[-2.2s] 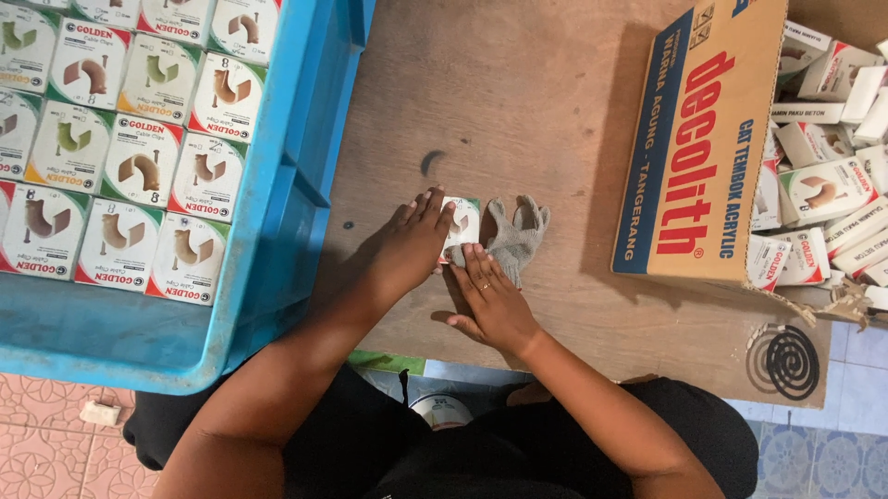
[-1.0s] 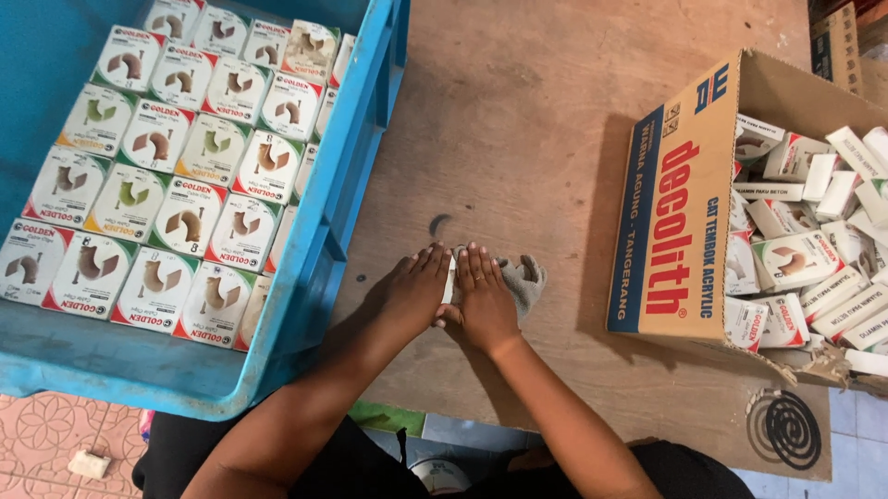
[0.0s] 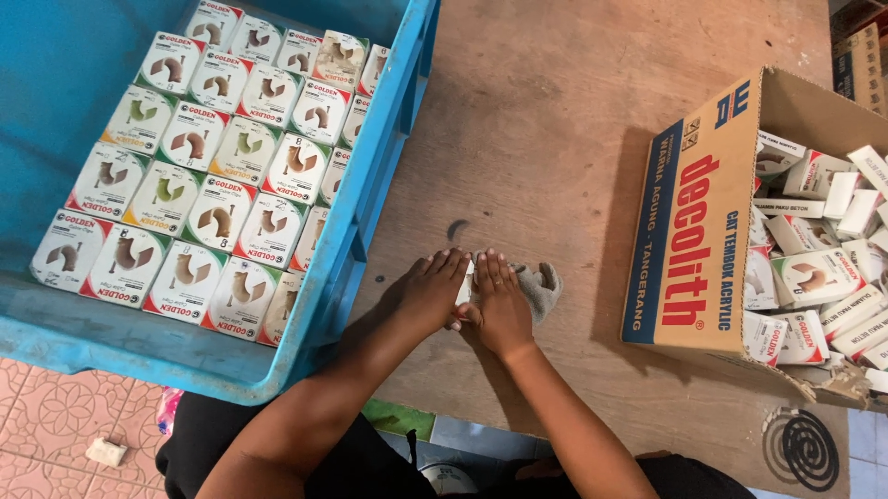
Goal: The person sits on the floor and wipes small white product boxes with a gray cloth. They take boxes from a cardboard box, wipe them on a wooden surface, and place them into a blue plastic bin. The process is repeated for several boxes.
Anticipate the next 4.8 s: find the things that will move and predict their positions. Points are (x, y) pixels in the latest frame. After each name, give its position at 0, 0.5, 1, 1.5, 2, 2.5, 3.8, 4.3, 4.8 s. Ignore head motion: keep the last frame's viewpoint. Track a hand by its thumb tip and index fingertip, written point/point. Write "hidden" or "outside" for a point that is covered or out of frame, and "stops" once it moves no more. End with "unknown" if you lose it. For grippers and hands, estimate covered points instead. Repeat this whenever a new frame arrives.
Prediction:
left hand: (460, 331)/(467, 258) (459, 330)/(464, 258) (455, 327)/(472, 244) stops
right hand: (453, 314)/(481, 258) (445, 324)/(477, 267) (439, 353)/(459, 284) (444, 346)/(458, 281) (451, 361)/(454, 296) (441, 345)/(459, 288) (458, 310)/(467, 269) (443, 317)/(459, 265) (444, 353)/(459, 287)

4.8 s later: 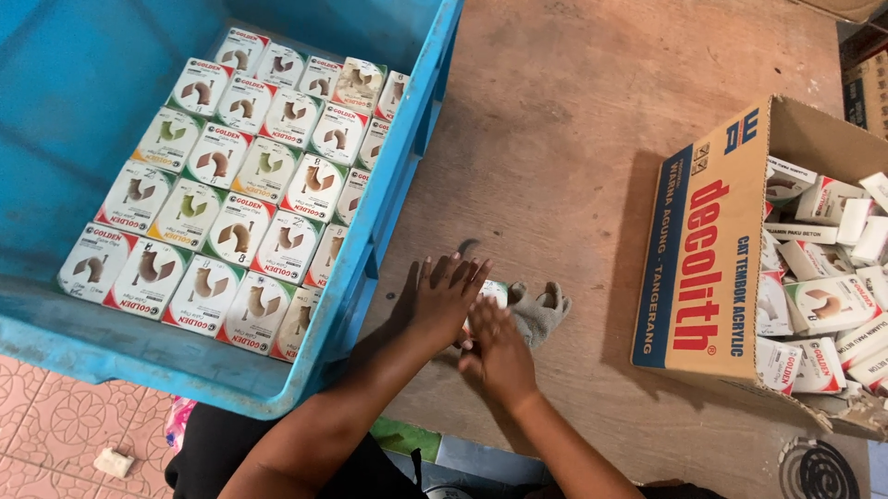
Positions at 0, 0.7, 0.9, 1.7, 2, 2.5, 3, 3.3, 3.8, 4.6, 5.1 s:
right hand: (454, 373)/(469, 307) (464, 327)/(482, 282) (460, 349)/(481, 301) (466, 334)/(482, 287) (458, 370)/(476, 310) (469, 327)/(490, 283) (469, 335)/(489, 286) (463, 357)/(475, 301) (456, 328)/(469, 284) (473, 381)/(480, 331) (464, 357)/(482, 306)

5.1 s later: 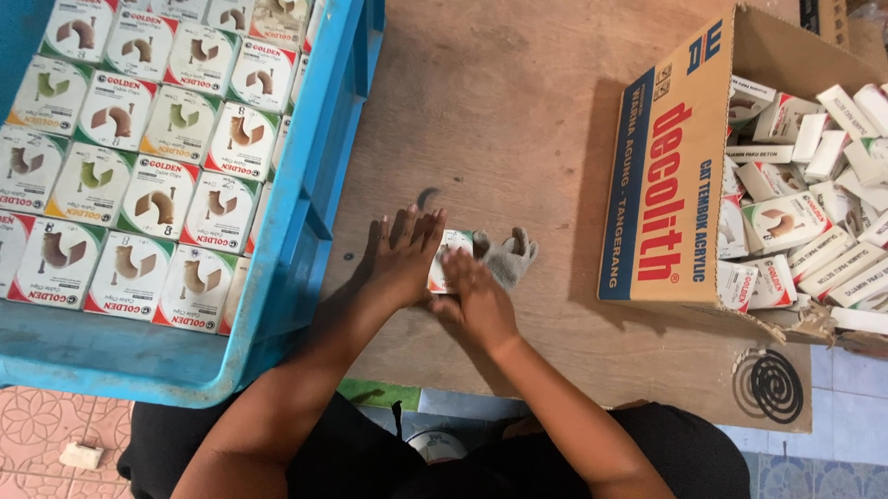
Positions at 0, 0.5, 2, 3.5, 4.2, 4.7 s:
small white Golden product box: (450, 261) (446, 264) (466, 244) (451, 261) (451, 254) (453, 253)
left hand: (435, 307)/(446, 210) (434, 308)/(444, 220) (456, 245)/(461, 241) (448, 290)/(445, 233) (445, 292)/(444, 230) (439, 286)/(442, 229)
right hand: (430, 310)/(445, 256) (439, 268)/(456, 226) (474, 247)/(471, 230) (469, 261)/(454, 233) (427, 350)/(445, 273) (424, 328)/(448, 262)

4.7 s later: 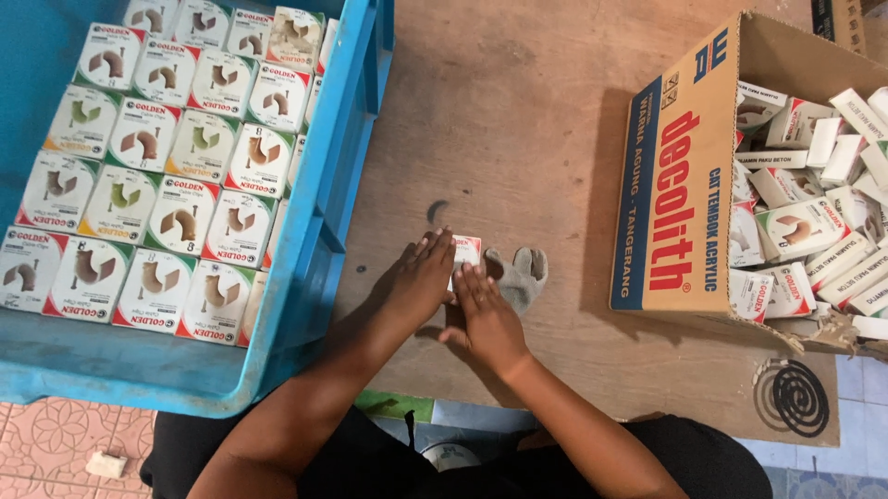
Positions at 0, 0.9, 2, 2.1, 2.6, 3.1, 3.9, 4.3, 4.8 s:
left hand: (449, 297)/(451, 242) (441, 302)/(450, 246) (447, 303)/(437, 227) (441, 299)/(437, 228) (440, 303)/(437, 219) (439, 308)/(439, 220) (439, 300)/(439, 229) stops
right hand: (434, 340)/(457, 274) (437, 319)/(454, 266) (431, 324)/(449, 270) (434, 299)/(453, 250) (430, 282)/(440, 237) (423, 280)/(439, 235) (447, 293)/(458, 255) (445, 283)/(462, 247) (426, 297)/(453, 254)

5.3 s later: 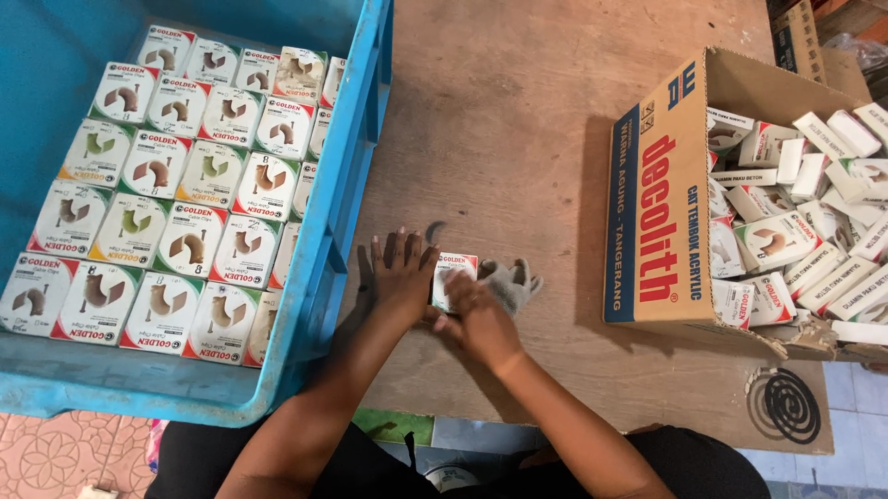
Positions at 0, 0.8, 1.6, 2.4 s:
right hand: (432, 323)/(449, 281) (433, 320)/(450, 274) (438, 350)/(446, 301) (436, 296)/(456, 258)

